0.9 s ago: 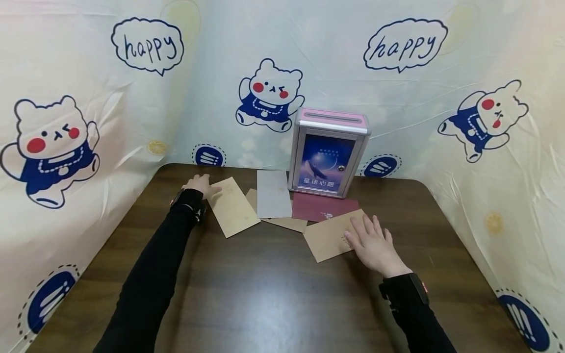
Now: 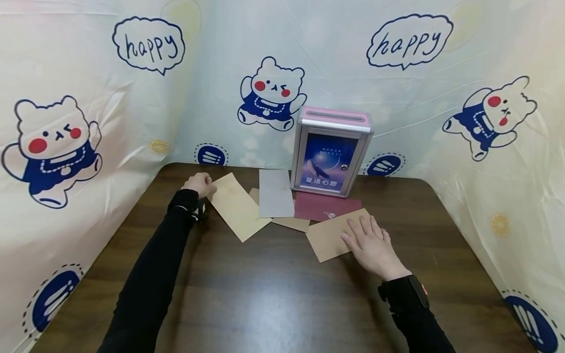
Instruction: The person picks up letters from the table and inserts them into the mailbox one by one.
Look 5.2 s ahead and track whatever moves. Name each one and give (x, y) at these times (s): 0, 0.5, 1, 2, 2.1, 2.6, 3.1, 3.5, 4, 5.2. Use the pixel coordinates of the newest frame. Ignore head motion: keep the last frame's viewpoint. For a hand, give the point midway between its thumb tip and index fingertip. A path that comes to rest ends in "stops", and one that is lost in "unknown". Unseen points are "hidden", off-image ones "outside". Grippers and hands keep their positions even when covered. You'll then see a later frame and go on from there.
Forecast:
light tan envelope: (238, 207) (237, 199) (248, 192) (310, 204) (311, 204) (315, 199) (319, 197) (319, 186) (338, 139) (350, 73)
left hand: (207, 187) (216, 168) (238, 164) (296, 173) (294, 172) (293, 195) (294, 197) (294, 188) (309, 142) (322, 78)
right hand: (345, 229) (336, 224) (328, 223) (318, 211) (319, 212) (324, 209) (328, 207) (329, 194) (348, 149) (361, 79)

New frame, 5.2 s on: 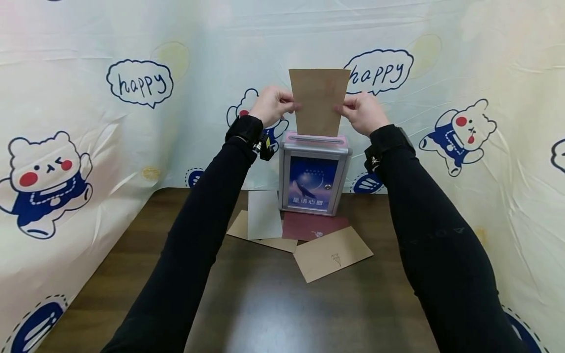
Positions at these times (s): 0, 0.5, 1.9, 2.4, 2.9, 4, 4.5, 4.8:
light tan envelope: (319, 103) (316, 117) (313, 131) (313, 136) hidden hidden hidden hidden
left hand: (297, 107) (294, 122) (294, 121) (293, 130) (288, 134) (250, 161) (245, 179) (243, 195)
right hand: (332, 107) (328, 124) (331, 121) (330, 135) (331, 136) (357, 162) (350, 190) (343, 201)

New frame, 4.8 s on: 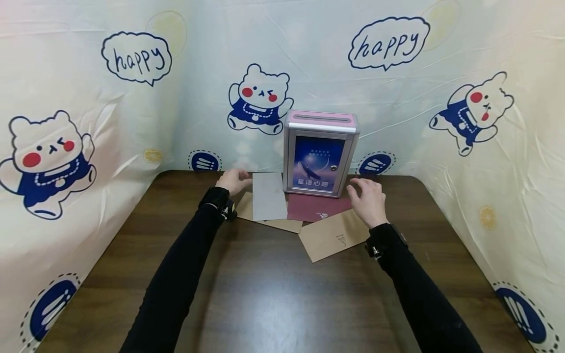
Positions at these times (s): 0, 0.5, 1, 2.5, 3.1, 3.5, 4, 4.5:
brown envelope with dark emblem: (269, 223) (269, 222) (270, 224) (239, 199) (259, 204) (274, 206) (285, 202) (291, 199)
left hand: (247, 179) (239, 202) (240, 206) (218, 179) (243, 180) (267, 184) (270, 175) (274, 194)
right hand: (349, 184) (339, 197) (332, 202) (312, 205) (293, 205) (290, 207) (299, 209) (302, 209)

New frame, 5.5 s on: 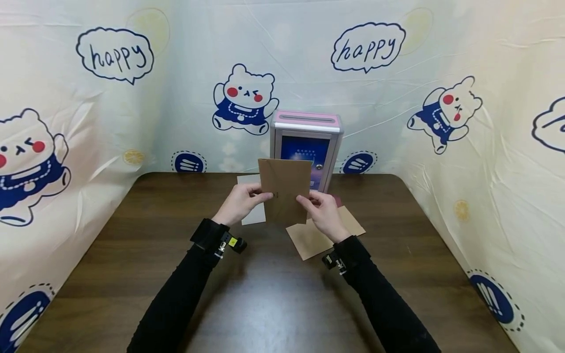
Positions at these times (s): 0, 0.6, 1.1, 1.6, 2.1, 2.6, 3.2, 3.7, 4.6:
brown envelope with dark emblem: (285, 192) (297, 140) (305, 87) (308, 78) (311, 90) (311, 93) (310, 100) (303, 110) hidden
left hand: (270, 195) (280, 143) (289, 92) (292, 81) (291, 92) (287, 62) (291, 75) (287, 99) (287, 117)
right hand: (298, 202) (309, 149) (320, 95) (320, 82) (319, 97) (319, 101) (318, 106) (319, 101) (313, 119)

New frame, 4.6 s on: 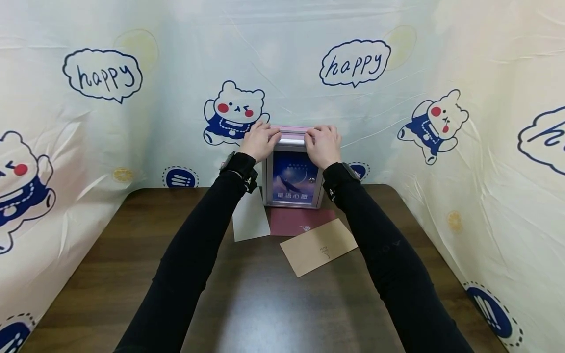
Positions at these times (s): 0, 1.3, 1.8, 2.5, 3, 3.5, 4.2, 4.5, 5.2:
left hand: (278, 131) (245, 149) (233, 172) (229, 196) (231, 196) (228, 201) (222, 195) (222, 185) (232, 187)
right hand: (304, 132) (311, 134) (293, 164) (272, 206) (275, 213) (276, 218) (272, 220) (272, 214) (269, 218)

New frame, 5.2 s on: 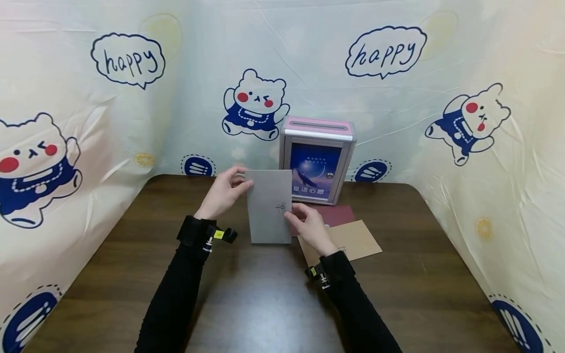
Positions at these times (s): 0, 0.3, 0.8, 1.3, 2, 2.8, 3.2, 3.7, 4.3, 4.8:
gray envelope: (270, 207) (273, 209) (292, 197) (293, 197) (293, 197) (297, 182) (309, 122) (324, 75) (323, 85) (319, 102)
left hand: (249, 179) (252, 181) (267, 197) (272, 201) (273, 201) (278, 189) (287, 132) (304, 82) (301, 94) (298, 81)
right hand: (285, 212) (286, 216) (305, 210) (307, 207) (308, 206) (315, 189) (327, 130) (339, 80) (337, 93) (335, 113)

